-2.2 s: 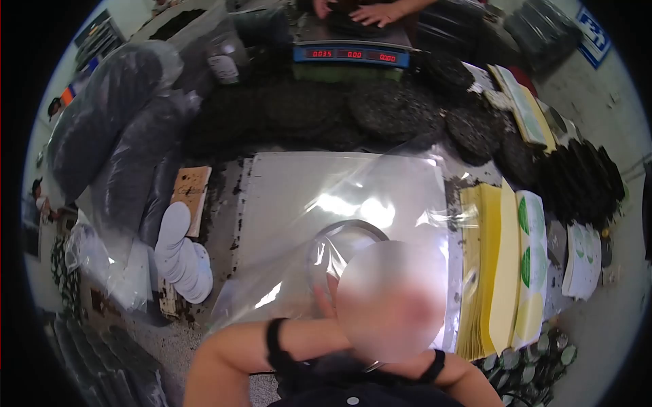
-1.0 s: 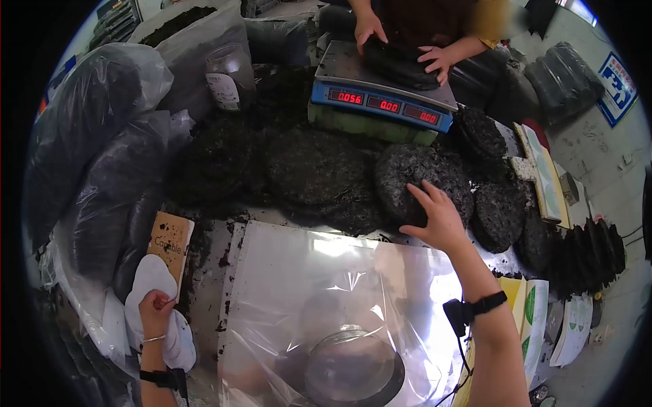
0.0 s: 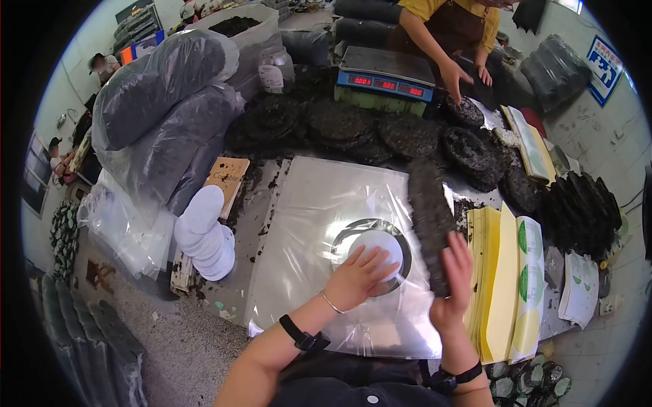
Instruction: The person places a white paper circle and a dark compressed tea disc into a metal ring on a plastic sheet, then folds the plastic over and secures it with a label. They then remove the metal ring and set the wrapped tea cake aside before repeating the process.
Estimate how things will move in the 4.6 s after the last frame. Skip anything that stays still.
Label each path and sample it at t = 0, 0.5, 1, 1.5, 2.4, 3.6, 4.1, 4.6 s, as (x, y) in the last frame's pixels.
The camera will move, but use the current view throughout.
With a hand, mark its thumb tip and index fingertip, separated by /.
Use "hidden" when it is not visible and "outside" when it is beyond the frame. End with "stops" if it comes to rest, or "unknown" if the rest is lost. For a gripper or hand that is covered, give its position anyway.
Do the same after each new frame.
clear plastic wrapping sheet: (351, 259) (351, 259) (351, 259) (351, 259) (351, 259) (359, 265) (366, 254) (374, 255)
dark compressed tea disc: (431, 224) (369, 253) (378, 234) (371, 221) hidden hidden hidden hidden
dark compressed tea disc: (407, 134) (407, 134) (407, 134) (415, 141) (371, 249) (370, 254) (371, 246) (378, 238)
left hand: (379, 281)/(393, 259) (364, 291)/(373, 231) (376, 239)/(378, 208) (314, 191)/(322, 176) (384, 273)/(391, 246) (372, 359)/(363, 328) (373, 272)/(368, 259) (369, 246)/(380, 232)
right hand: (438, 275)/(439, 247) (378, 286)/(380, 229) (404, 169)/(407, 162) (433, 184)/(421, 164) (385, 277)/(390, 267) (390, 288)/(436, 251) (364, 253)/(360, 236) (366, 264)/(367, 252)

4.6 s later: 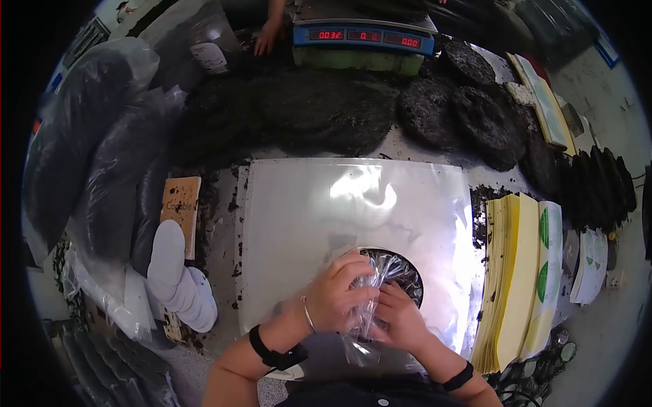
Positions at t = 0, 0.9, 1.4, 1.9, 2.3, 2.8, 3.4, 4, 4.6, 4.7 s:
metal ring mold: (379, 286) (379, 286) (379, 286) (379, 286) (379, 286) (379, 286) (475, 365) (466, 404) (533, 374) (539, 369)
clear plastic wrapping sheet: (375, 290) (370, 292) (371, 292) (371, 292) (370, 291) (364, 297) (394, 328) hidden hidden hidden
dark compressed tea disc: (379, 286) (374, 295) (371, 292) (371, 292) (371, 293) (364, 297) (394, 328) hidden hidden hidden
round green and white label: hidden (579, 313) (557, 286) (593, 308) (370, 305) (359, 302) (397, 327) hidden hidden hidden
left hand: (368, 302)/(382, 286) (381, 317)/(390, 281) (387, 321)/(385, 278) (394, 324)/(381, 269) (384, 309)/(387, 282) (327, 333)/(329, 316) outside/(476, 382) (447, 360)/(437, 354) (458, 364)/(451, 360) (454, 364)/(446, 360)
right hand: (366, 317)/(366, 300) (485, 321)/(491, 306) (538, 293)/(543, 281) (595, 317)/(589, 309) (378, 345)/(383, 302) (336, 311)/(324, 280) (397, 353)/(385, 337) outside/(464, 400) (530, 374)/(533, 362) (541, 371)/(544, 358)

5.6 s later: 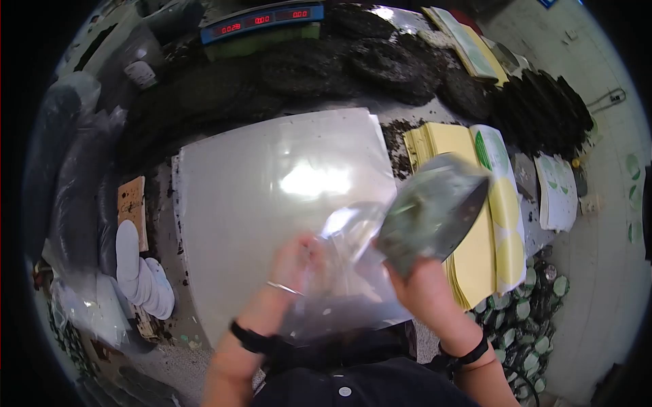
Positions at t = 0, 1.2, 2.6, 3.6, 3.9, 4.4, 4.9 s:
metal ring mold: (433, 214) (272, 242) stops
clear plastic wrapping sheet: (331, 267) (272, 246) (287, 230) stops
dark compressed tea disc: (304, 69) (304, 69) (298, 66) (258, 247) (269, 241) (264, 244) (261, 234)
left hand: (310, 237)/(308, 249) (393, 338)/(384, 332) (141, 258)/(139, 260) (245, 283)/(205, 247) (272, 286)/(247, 214) (267, 279)/(248, 226) (245, 218)/(237, 188)
right hand: (391, 268)/(384, 258) (309, 313)/(291, 299) (296, 92)/(291, 66) (300, 289)/(258, 273) (291, 268)/(260, 219) (265, 224)/(260, 193) (329, 153)/(337, 148)

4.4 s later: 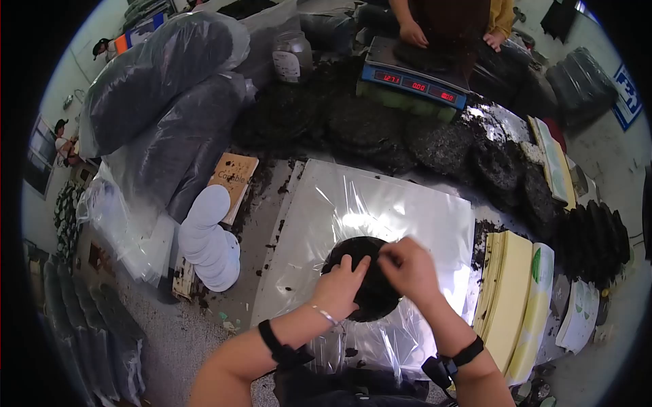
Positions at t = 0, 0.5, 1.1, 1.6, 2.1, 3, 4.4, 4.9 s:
clear plastic wrapping sheet: (367, 273) (367, 273) (367, 273) (367, 273) (367, 273) (367, 273) (370, 260) (384, 291)
dark compressed tea disc: (364, 278) (385, 241) hidden hidden hidden hidden hidden hidden
dark compressed tea disc: (439, 146) (439, 146) (384, 275) (381, 278) (378, 278) hidden (380, 275) (390, 268)
left hand: (352, 306)/(359, 258) (372, 254)/(374, 227) (312, 249)/(332, 225) (397, 299)/(412, 268) (394, 304)/(400, 265) unknown
right hand: (382, 265)/(389, 240) (438, 229)/(447, 228) (398, 321)/(386, 306) (398, 324)/(394, 306) (397, 306)/(399, 292) (517, 242)/(508, 246) (374, 273)/(376, 247) (379, 294)/(373, 276)

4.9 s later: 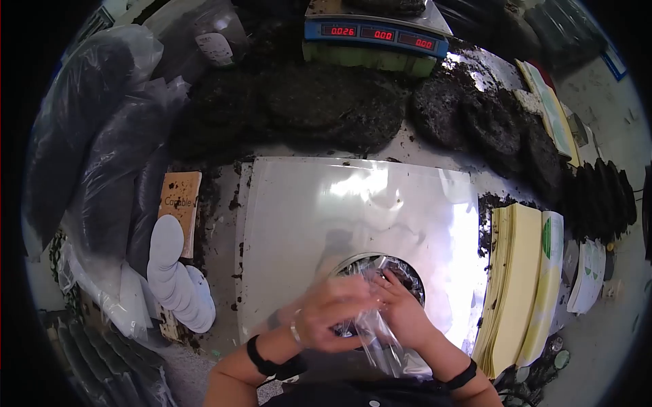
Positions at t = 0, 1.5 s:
dark compressed tea disc: (378, 292) (377, 318)
left hand: (365, 339)/(370, 293) (376, 320)/(388, 282)
right hand: (369, 321)/(358, 302) (395, 335)/(397, 308)

